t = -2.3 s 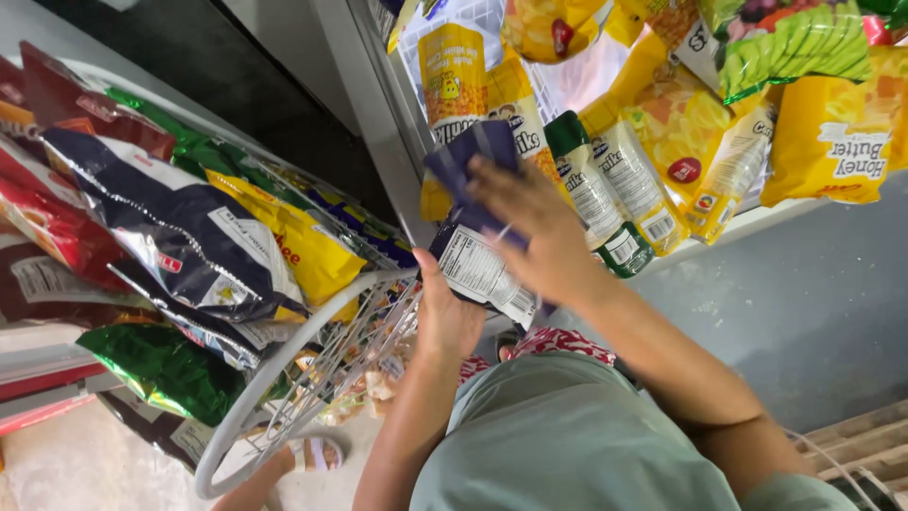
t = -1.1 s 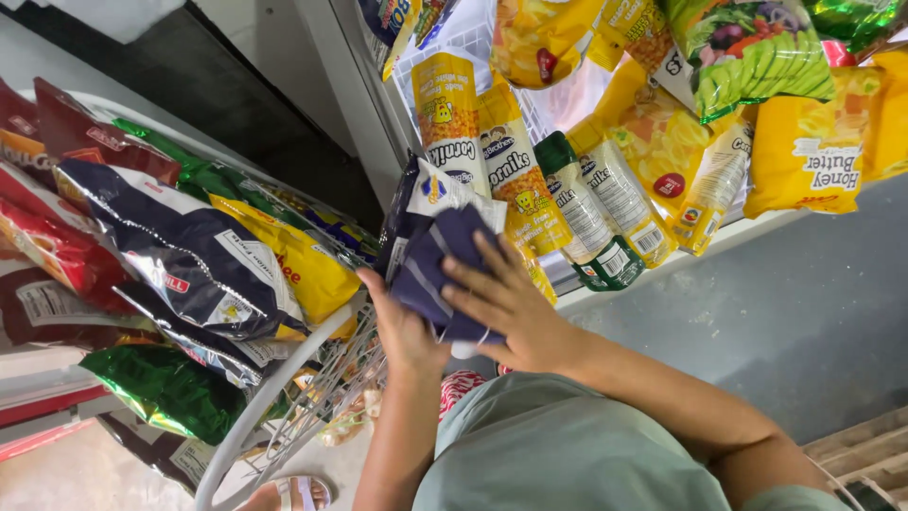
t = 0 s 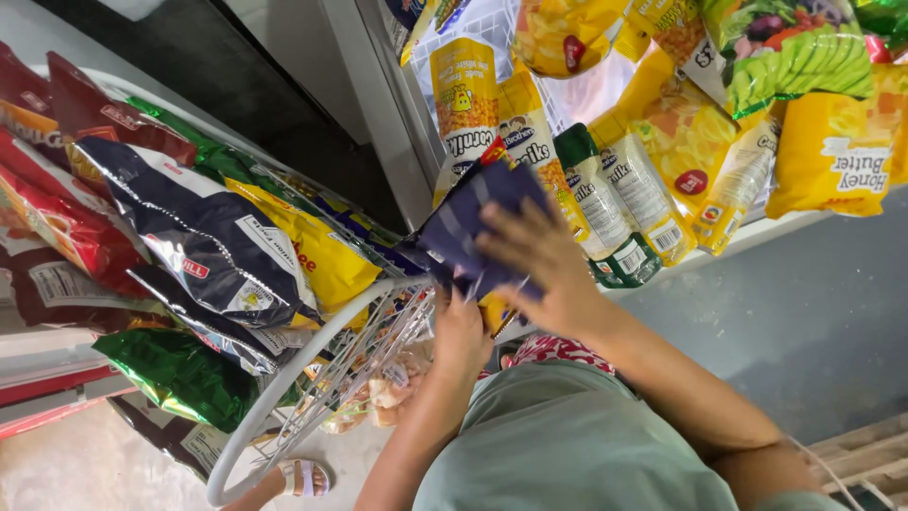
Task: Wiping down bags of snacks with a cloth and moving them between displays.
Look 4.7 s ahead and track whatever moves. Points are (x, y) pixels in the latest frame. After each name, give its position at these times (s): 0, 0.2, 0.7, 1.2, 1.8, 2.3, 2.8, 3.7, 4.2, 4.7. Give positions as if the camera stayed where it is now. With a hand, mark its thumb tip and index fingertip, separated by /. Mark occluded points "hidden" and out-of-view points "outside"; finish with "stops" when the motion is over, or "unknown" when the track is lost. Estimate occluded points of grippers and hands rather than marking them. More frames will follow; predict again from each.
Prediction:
navy striped cloth: (485, 224) (494, 224) (508, 200) (467, 240) (536, 221) (479, 242) (531, 208) (501, 267) (507, 278) (499, 263)
small navy Piattos chip bag: (451, 253) (449, 236) (464, 245) (492, 211) (493, 242) (432, 215) (458, 235) (468, 237) (451, 245) (486, 290)
left hand: (458, 254)/(464, 249) (442, 265)/(452, 256) (461, 261)/(458, 240) (502, 286)/(483, 261) (523, 284)/(499, 255) (463, 267)/(441, 253) (466, 265)/(454, 249) (515, 315)/(481, 269) (487, 320)/(465, 278) (503, 350)/(482, 290)
right hand: (497, 289)/(473, 241) (507, 278)/(488, 231) (511, 257)/(491, 229) (491, 263)/(467, 244) (538, 210)/(562, 187) (490, 285)/(481, 255) (521, 256)/(511, 229) (497, 296)/(489, 252) (508, 311)/(486, 293) (493, 294)/(490, 259)

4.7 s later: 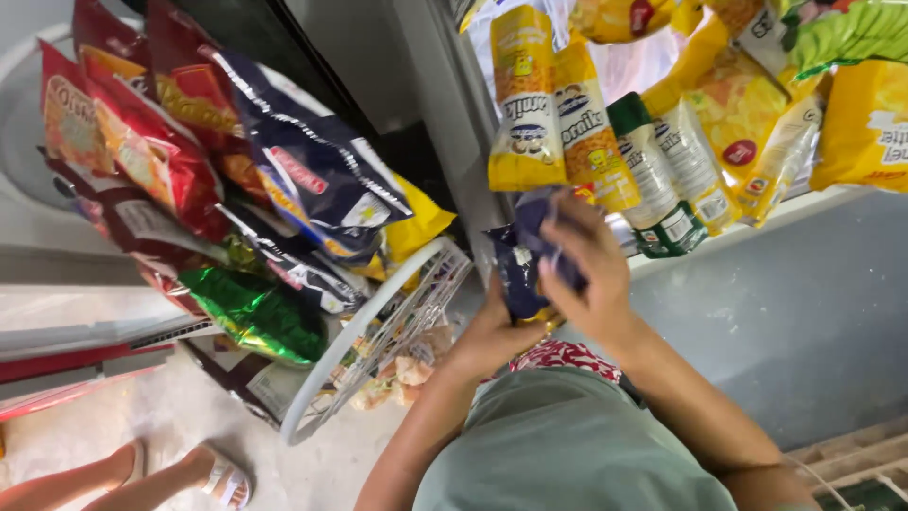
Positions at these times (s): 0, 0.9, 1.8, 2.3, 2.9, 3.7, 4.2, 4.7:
navy striped cloth: (550, 234) (342, 206) (284, 217) (283, 226) (297, 200) (400, 37) (369, 97) (629, 67)
small navy Piattos chip bag: (522, 270) (283, 238) (285, 238) (313, 242) (318, 227) (295, 227) (267, 220) (267, 220)
left hand: (537, 330)/(518, 269) (207, 283)/(164, 205) (324, 284)/(197, 184) (375, 298)/(225, 205) (375, 298)/(235, 210) (342, 309)/(196, 197) (231, 25)/outside (137, 155)/(141, 56)
right hand: (541, 266)/(541, 229) (357, 226)/(338, 161) (313, 237)/(252, 186) (310, 249)/(247, 193) (332, 227)/(273, 151) (410, 94)/outside (358, 135)/(390, 46) (623, 89)/(673, 36)

